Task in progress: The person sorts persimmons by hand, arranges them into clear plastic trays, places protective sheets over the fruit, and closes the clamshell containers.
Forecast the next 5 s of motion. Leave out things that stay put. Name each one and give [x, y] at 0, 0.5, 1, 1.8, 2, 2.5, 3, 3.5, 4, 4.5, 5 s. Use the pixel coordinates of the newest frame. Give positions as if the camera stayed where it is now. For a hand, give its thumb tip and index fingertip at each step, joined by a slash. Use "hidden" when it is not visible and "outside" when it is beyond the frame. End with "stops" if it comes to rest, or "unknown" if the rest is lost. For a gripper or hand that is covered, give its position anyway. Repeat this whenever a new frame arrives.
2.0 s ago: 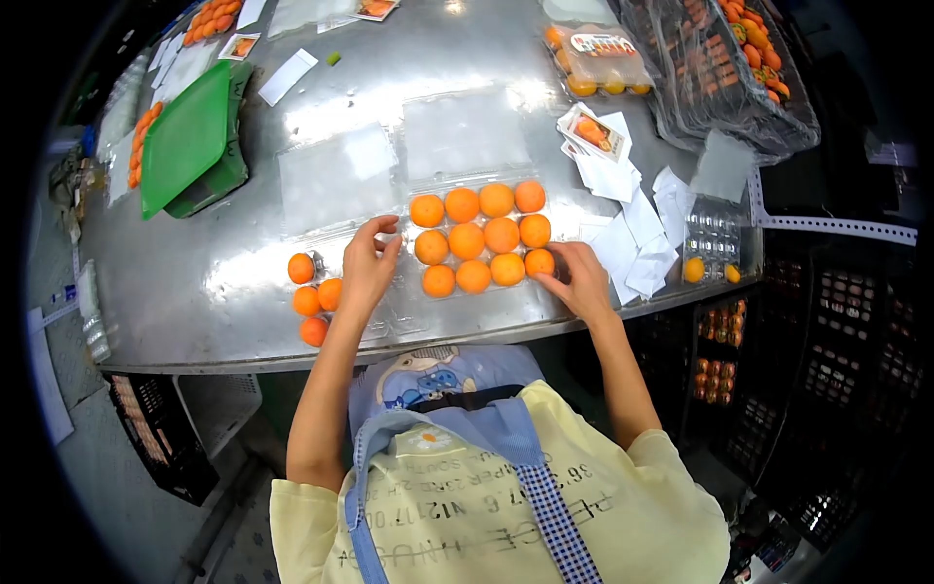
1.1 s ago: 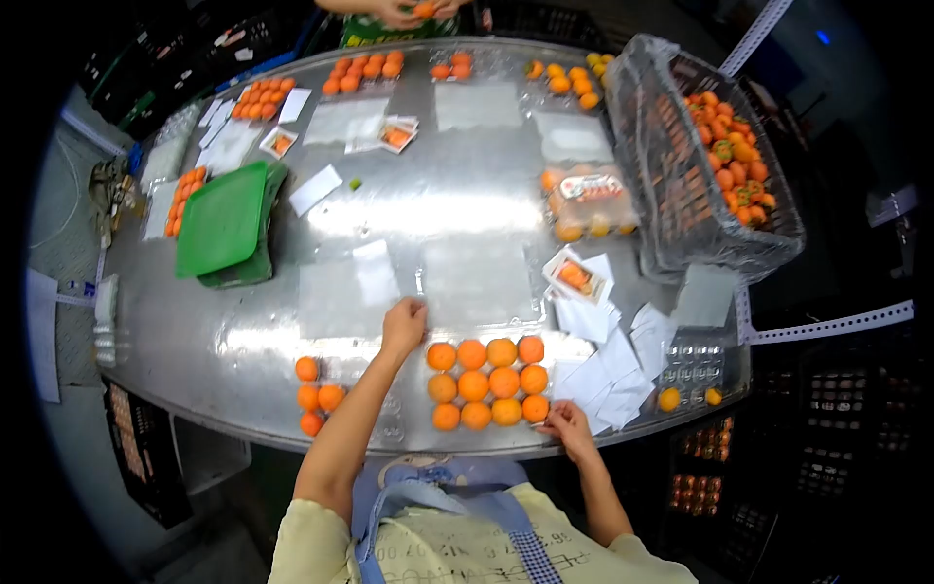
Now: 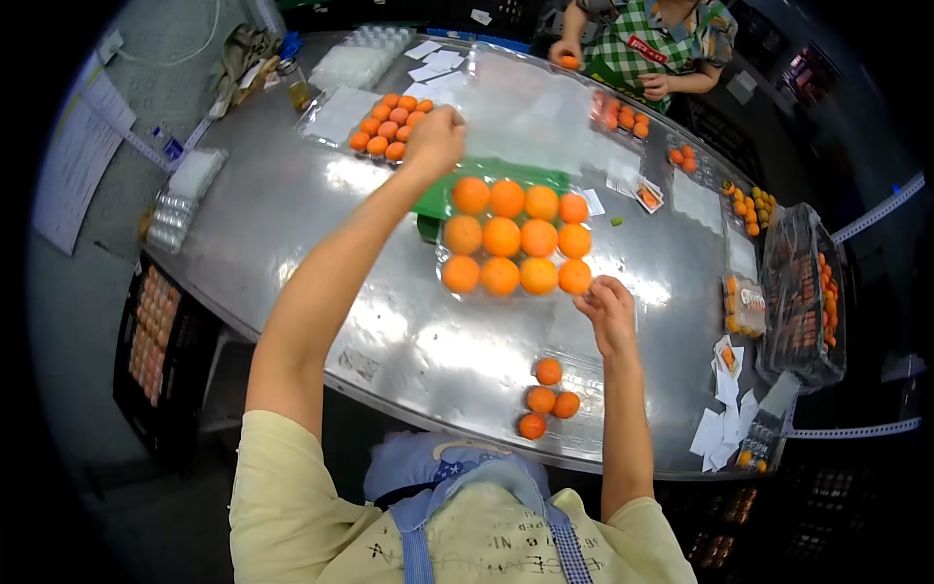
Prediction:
clear plastic clamshell filled with persimmons: [518, 238] [488, 183] [487, 186] [475, 185] [475, 185] [483, 182] stops
orange persimmon: [539, 238] [504, 189] [504, 189] [499, 185] [499, 185] [499, 185] [499, 185] [499, 185] [497, 182] [498, 187] [593, 210]
left hand: [461, 129]/[458, 127] [457, 101]/[454, 105] [438, 119]/[436, 109] [339, 273]/[344, 274] [337, 278]/[343, 280] [338, 279]/[337, 281] [340, 277]/[340, 281] stops
right hand: [596, 285]/[595, 281] [544, 225]/[547, 226] [543, 240]/[546, 236] [509, 340]/[508, 333] [495, 331]/[494, 323] [521, 232]/[525, 222] [542, 198]/[554, 184] [492, 188]/[498, 169] [494, 184]/[499, 163] [498, 192]/[494, 172] [605, 209]/[585, 190]

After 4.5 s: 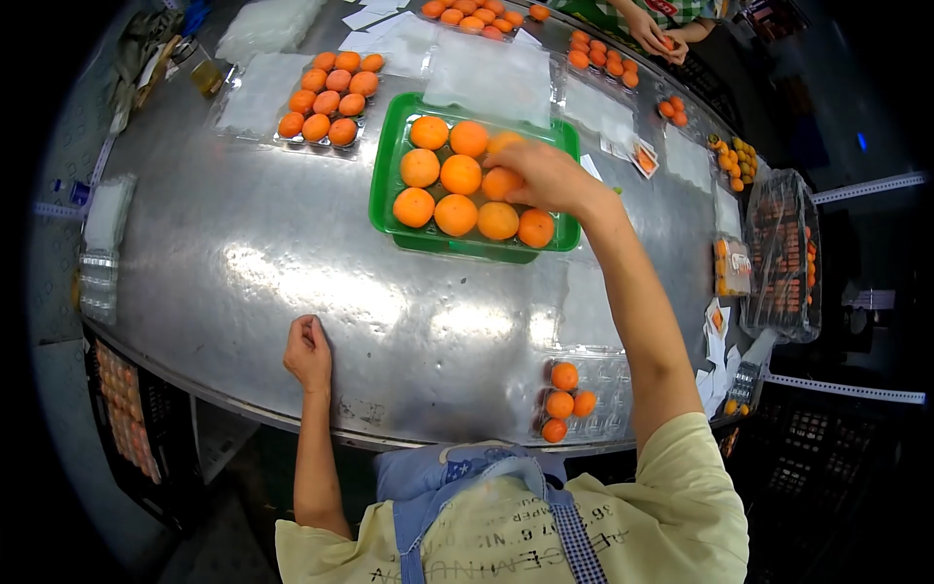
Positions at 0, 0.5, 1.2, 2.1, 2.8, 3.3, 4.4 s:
orange persimmon: [501, 184] [641, 237] [627, 384] [607, 375] stops
orange persimmon: [553, 429] [553, 429] [553, 429] [555, 429] [579, 432] [583, 422] [550, 404]
right hand: [506, 197]/[496, 167] [669, 253]/[633, 210] [621, 396]/[638, 375] [561, 444]/[576, 424] [593, 444]/[583, 427] [613, 424]/[578, 418] [548, 424]/[569, 393]

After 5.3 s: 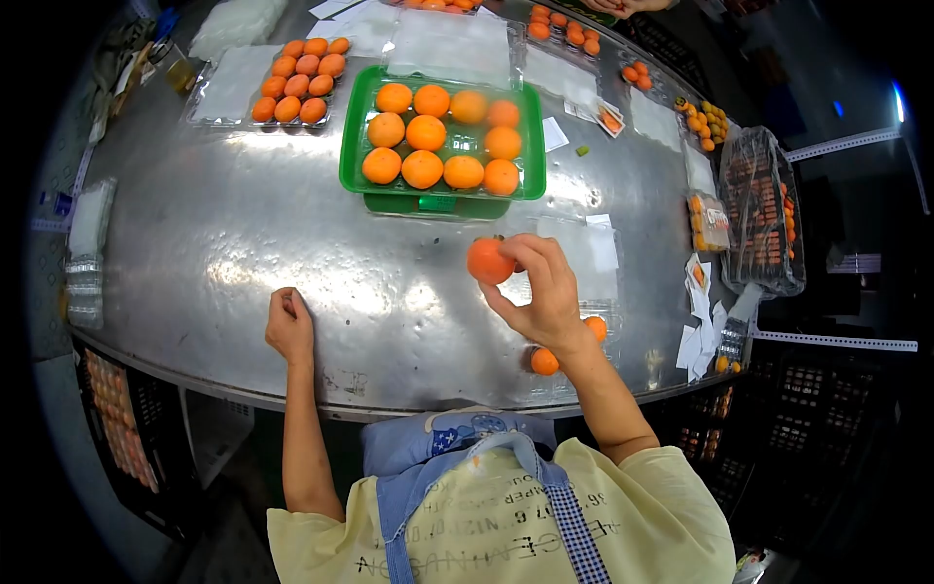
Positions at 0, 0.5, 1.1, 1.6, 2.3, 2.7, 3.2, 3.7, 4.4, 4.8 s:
clear plastic clamshell filled with persimmons: [444, 136] [444, 136] [444, 136] [444, 136] [444, 136] [437, 139] [444, 143] [441, 146] [419, 319] [415, 316]
orange persimmon: [490, 260] [475, 130] [464, 136] [465, 137] [465, 137] [465, 137] [465, 137] [462, 138] [437, 324] [434, 327]
left hand: [294, 291]/[291, 293] [294, 293]/[290, 293] [293, 292]/[291, 293] [297, 302]/[291, 295] [345, 360]/[329, 346] [309, 273]/[313, 272] [304, 134]/[323, 139] [382, 123]/[369, 124] [353, 327]/[344, 302] [362, 329]/[345, 306]
right hand: [493, 282]/[507, 247] [476, 148]/[495, 114] [469, 145]/[479, 125] [506, 254]/[504, 243] [524, 273]/[516, 262] [552, 69]/[551, 78] [537, 64]/[512, 77] [506, 129]/[514, 136] [482, 321]/[488, 307] [464, 331]/[474, 314]

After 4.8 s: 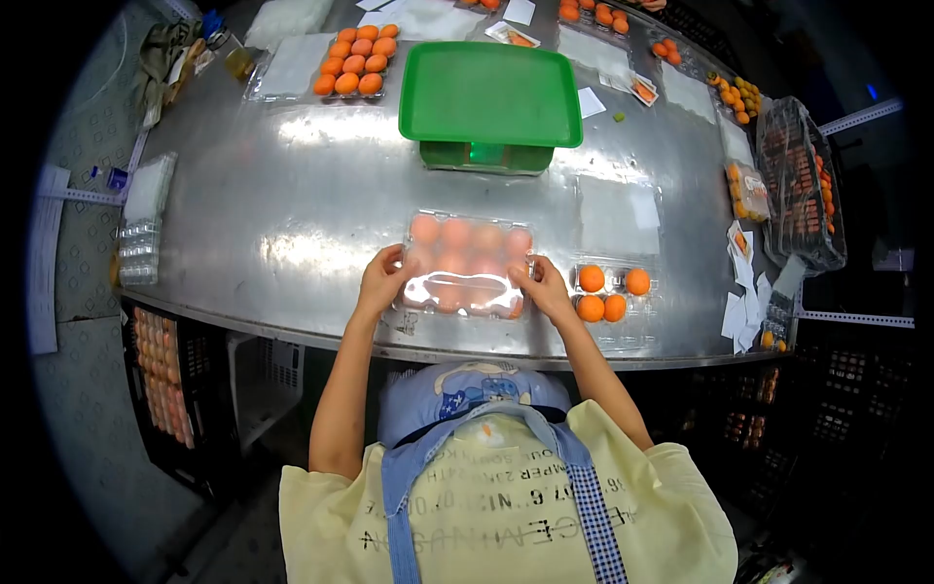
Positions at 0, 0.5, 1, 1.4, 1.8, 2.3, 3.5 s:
left hand: [416, 267]/[400, 250] [429, 304]/[432, 304] [431, 306]/[435, 310] [434, 306]/[440, 306] [438, 307]/[443, 308] [441, 308]/[447, 310] [407, 280]/[406, 290]
right hand: [513, 272]/[523, 261] [511, 271]/[537, 250] [535, 325]/[545, 305] [498, 333]/[492, 330] [502, 308]/[499, 313] [502, 305]/[499, 312] [529, 282]/[528, 282]

